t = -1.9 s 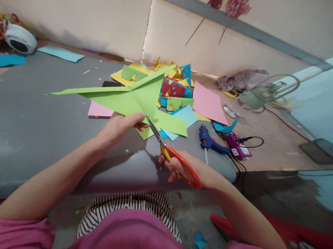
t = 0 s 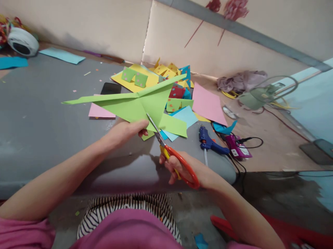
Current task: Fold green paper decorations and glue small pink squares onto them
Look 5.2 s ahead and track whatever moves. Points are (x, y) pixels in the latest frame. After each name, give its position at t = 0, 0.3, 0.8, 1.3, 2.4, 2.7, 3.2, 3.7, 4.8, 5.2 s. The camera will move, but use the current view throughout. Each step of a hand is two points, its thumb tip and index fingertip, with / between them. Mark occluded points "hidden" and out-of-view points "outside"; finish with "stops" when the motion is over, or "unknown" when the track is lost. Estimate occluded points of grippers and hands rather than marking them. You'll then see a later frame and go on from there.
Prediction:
folded green paper decoration: (140, 105) (141, 106) (142, 109) (145, 110) (148, 113) (148, 114) (150, 115) (142, 107) (142, 133) (143, 143)
red and yellow scissors: (168, 150) (168, 150) (167, 149) (167, 147) (167, 142) (168, 142) (169, 144) (176, 144) (178, 127) (178, 127)
left hand: (147, 123)/(143, 132) (147, 123)/(142, 133) (149, 125)/(145, 134) (152, 127)/(149, 135) (157, 128)/(151, 139) (156, 129)/(151, 140) (158, 132)/(151, 141) (150, 119)/(147, 120) (140, 141)/(134, 147) (137, 139)/(136, 134)
right hand: (165, 156)/(162, 165) (164, 157)/(163, 165) (164, 154)/(161, 164) (164, 151)/(159, 161) (163, 148)/(162, 159) (164, 148)/(162, 159) (162, 146)/(164, 159) (169, 150)/(177, 152) (160, 137)/(156, 139) (158, 143)/(154, 145)

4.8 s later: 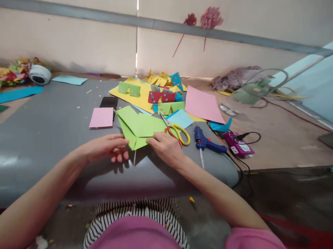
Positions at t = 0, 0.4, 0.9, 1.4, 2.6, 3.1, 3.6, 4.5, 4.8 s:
folded green paper decoration: (134, 137) (137, 146) (136, 144) (136, 141) (136, 141) (136, 143) (137, 142) stops
left hand: (131, 144)/(127, 150) (130, 143)/(130, 139) (131, 135)/(131, 138) (127, 133)/(131, 135) (131, 133)/(133, 132) (132, 133)/(135, 133) (133, 134)/(135, 137) (129, 139)/(135, 144) (127, 137)/(135, 141)
right hand: (153, 140)/(149, 142) (151, 145)/(149, 148) (151, 149)/(144, 147) (141, 157)/(140, 142) (143, 142)/(145, 138) (143, 138)/(140, 141) (143, 137)/(141, 138) (146, 149)/(142, 145) (146, 151)/(141, 147)

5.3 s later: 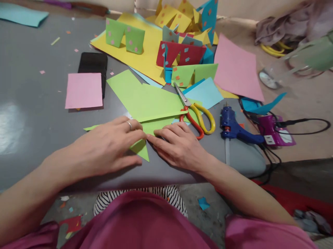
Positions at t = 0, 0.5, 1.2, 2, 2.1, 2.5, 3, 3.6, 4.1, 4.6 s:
left hand: (141, 151)/(143, 139) (137, 151)/(137, 143) (135, 151)/(136, 137) (136, 147)/(132, 140) (138, 143)/(132, 140) (135, 132)/(125, 142) (132, 129)/(131, 126) (127, 137)/(133, 141) (128, 140)/(138, 134) (131, 150)/(139, 135)
right hand: (154, 145)/(148, 137) (156, 145)/(152, 144) (155, 160)/(150, 147) (152, 163)/(142, 144) (152, 162)/(142, 143) (151, 164)/(142, 144) (151, 164)/(144, 137) stops

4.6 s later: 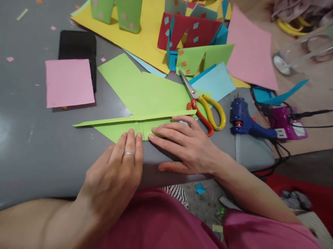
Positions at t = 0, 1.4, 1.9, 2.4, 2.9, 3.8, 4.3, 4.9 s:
left hand: (132, 156)/(141, 136) (132, 161)/(143, 136) (132, 161)/(144, 135) (133, 155)/(144, 133) (133, 154)/(145, 132) (133, 153)/(145, 130) (132, 152)/(144, 130) (132, 140)/(146, 131)

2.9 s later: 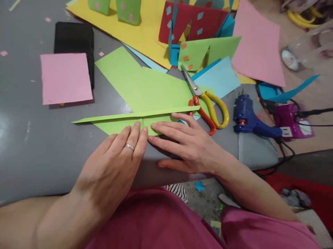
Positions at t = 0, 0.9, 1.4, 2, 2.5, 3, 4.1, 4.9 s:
left hand: (132, 153)/(145, 130) (133, 151)/(145, 128) (132, 150)/(144, 128) (131, 139)/(146, 128) (133, 139)/(144, 127) (130, 140)/(143, 125) (141, 160)/(137, 135) (134, 164)/(130, 140)
right hand: (157, 163)/(150, 139) (157, 164)/(149, 139) (158, 163)/(149, 139) (157, 164)/(146, 138) (156, 165)/(144, 138) (164, 166)/(162, 135) (144, 171)/(140, 137) (145, 170)/(143, 136)

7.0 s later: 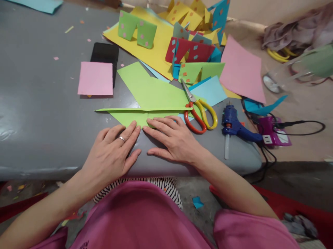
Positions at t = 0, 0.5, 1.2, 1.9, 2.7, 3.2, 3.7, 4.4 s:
folded green paper decoration: (145, 118) (145, 117) (145, 117) (150, 119) (160, 117) (158, 120) (153, 124) (154, 129)
left hand: (138, 147)/(140, 127) (138, 147)/(139, 127) (149, 153)/(140, 125) (141, 113)/(137, 105) (161, 117)/(150, 110) (160, 118)/(145, 112) (152, 119)/(153, 109) (152, 131)/(151, 129)
right hand: (147, 153)/(143, 128) (147, 152)/(141, 129) (147, 151)/(144, 129) (158, 135)/(155, 119) (172, 111)/(169, 113) (185, 116)/(175, 112) (171, 125)/(161, 124) (159, 131)/(161, 131)

